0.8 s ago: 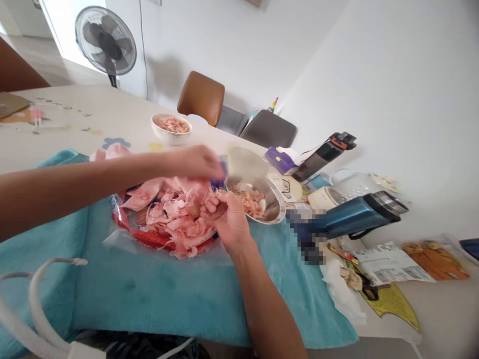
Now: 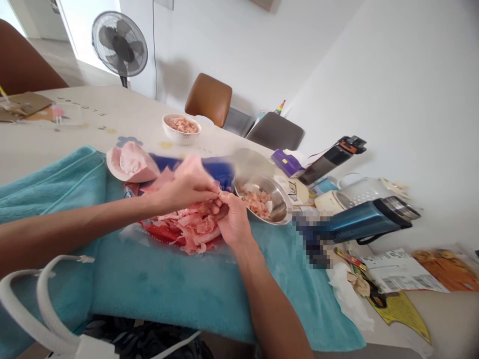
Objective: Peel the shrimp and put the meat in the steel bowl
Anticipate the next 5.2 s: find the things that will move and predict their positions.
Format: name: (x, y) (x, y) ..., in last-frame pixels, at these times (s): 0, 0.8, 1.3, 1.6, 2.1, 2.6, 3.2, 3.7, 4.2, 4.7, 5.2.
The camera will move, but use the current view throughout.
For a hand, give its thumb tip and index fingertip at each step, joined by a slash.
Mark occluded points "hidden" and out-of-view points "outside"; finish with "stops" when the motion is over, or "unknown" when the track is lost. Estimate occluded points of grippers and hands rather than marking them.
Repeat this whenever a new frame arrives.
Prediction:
pink piece being peeled: (219, 196) (218, 192) (214, 189) (216, 196) (217, 196) (222, 196) (226, 192) (206, 193) (199, 195) (196, 200) (195, 200)
left hand: (215, 195)/(219, 200) (216, 190)/(215, 194) (211, 190)/(208, 197) (211, 196)/(209, 200) (215, 196)/(213, 203) (229, 180)/(229, 182) (244, 170)/(240, 173) (208, 196)/(206, 205) (203, 191)/(198, 200) (201, 195)/(201, 200) (199, 198)/(200, 201)
right hand: (220, 196)/(223, 202) (216, 192)/(215, 191) (212, 190)/(213, 190) (213, 196)/(211, 196) (217, 194)/(217, 201) (215, 193)/(217, 197) (221, 190)/(222, 194) (208, 193)/(208, 193) (201, 198)/(196, 188) (197, 205)/(195, 189) (199, 204)/(192, 197)

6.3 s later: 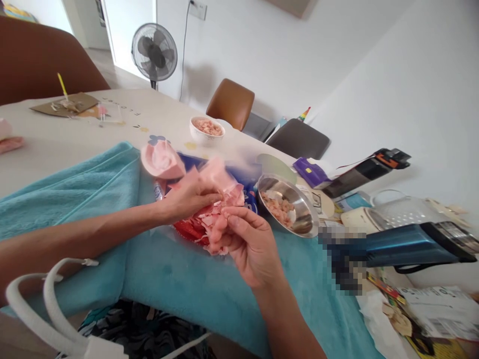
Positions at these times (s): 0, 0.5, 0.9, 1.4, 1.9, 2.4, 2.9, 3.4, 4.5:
pink piece being peeled: (221, 198) (222, 196) (225, 199) (225, 199) (227, 200) (230, 201) (226, 204) (223, 207) (208, 185)

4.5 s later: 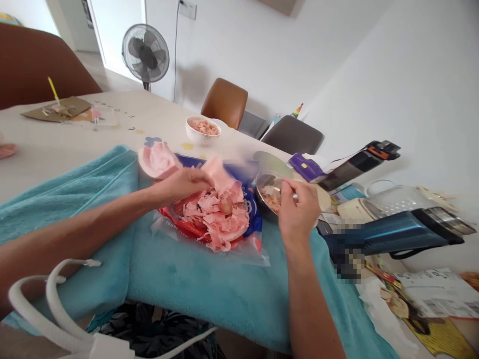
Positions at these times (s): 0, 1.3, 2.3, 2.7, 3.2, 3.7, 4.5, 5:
pink piece being peeled: (207, 183) (223, 187) (222, 193) (222, 196) (227, 196) (224, 200) (225, 205) (215, 205)
left hand: (211, 189)/(213, 189) (219, 183)/(221, 190) (223, 196)/(225, 200) (220, 201)/(213, 207) (225, 196)/(215, 208) (220, 196)/(214, 206) (220, 209)/(219, 215) (206, 208)/(201, 213)
right hand: (287, 183)/(281, 181) (222, 191)/(221, 192) (225, 197)/(224, 189) (226, 195)/(222, 195) (236, 189)/(231, 198) (233, 194)/(233, 205) (233, 197)/(229, 204) (220, 207)/(216, 210)

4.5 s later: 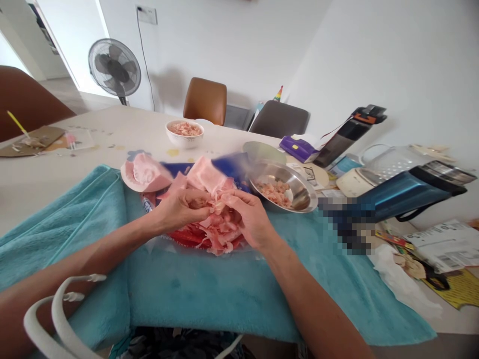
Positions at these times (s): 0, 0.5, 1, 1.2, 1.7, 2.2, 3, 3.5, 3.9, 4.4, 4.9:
left hand: (213, 211)/(213, 217) (200, 212)/(195, 219) (208, 213)/(201, 220) (209, 213)/(197, 217) (207, 208)/(203, 216) (208, 199)/(194, 210) (212, 196)/(203, 207) (212, 200)/(207, 206) (212, 202)/(203, 208) (213, 206)/(203, 211) (211, 202)/(198, 207)
right hand: (222, 196)/(220, 204) (213, 209)/(210, 212) (221, 195)/(224, 203) (222, 195)/(225, 203) (232, 187)/(230, 192) (286, 170)/(281, 175) (210, 201)/(208, 194) (214, 205)/(208, 200) (213, 204)/(212, 202) (217, 206)/(215, 206) (231, 198)/(228, 199)

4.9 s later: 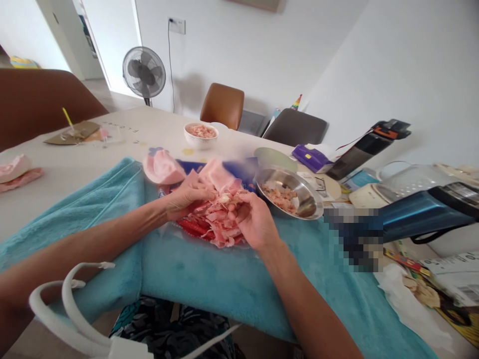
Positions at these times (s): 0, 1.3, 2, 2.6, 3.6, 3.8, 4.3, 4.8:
pink piece being peeled: (222, 198) (218, 203) (228, 207) (221, 199) (217, 201) (218, 203) (216, 201) (212, 198)
left hand: (219, 198)/(207, 201) (216, 201)/(214, 207) (207, 185)/(208, 187) (219, 199)/(223, 199) (219, 198)/(219, 199) (219, 202)/(218, 201) (217, 202)/(216, 200) (214, 199)/(212, 202)
right hand: (237, 196)/(235, 196) (217, 204)/(219, 205) (224, 208)/(224, 209) (227, 200)/(222, 194) (221, 206)/(219, 199) (222, 206)/(219, 203) (222, 204)/(223, 205) (227, 203)/(228, 203)

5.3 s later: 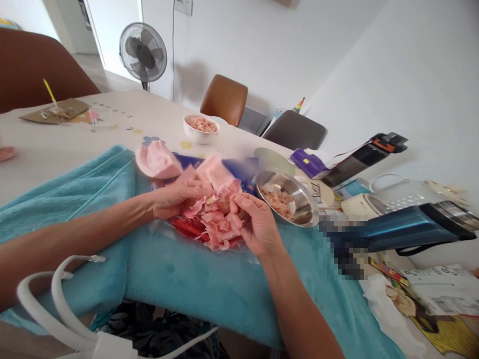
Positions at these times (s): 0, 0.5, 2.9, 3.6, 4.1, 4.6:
pink piece being peeled: (207, 191) (200, 190) (202, 193) (202, 191) (214, 199) (217, 199)
left hand: (214, 195)/(211, 195) (215, 191)/(206, 194) (213, 195)/(201, 189) (213, 194)/(205, 194) (217, 195)/(214, 200) (218, 201)/(213, 204)
right hand: (237, 197)/(235, 202) (297, 181)/(292, 183) (255, 242)/(256, 246) (235, 268)/(222, 277) (213, 208)/(210, 197) (219, 196)/(221, 208)

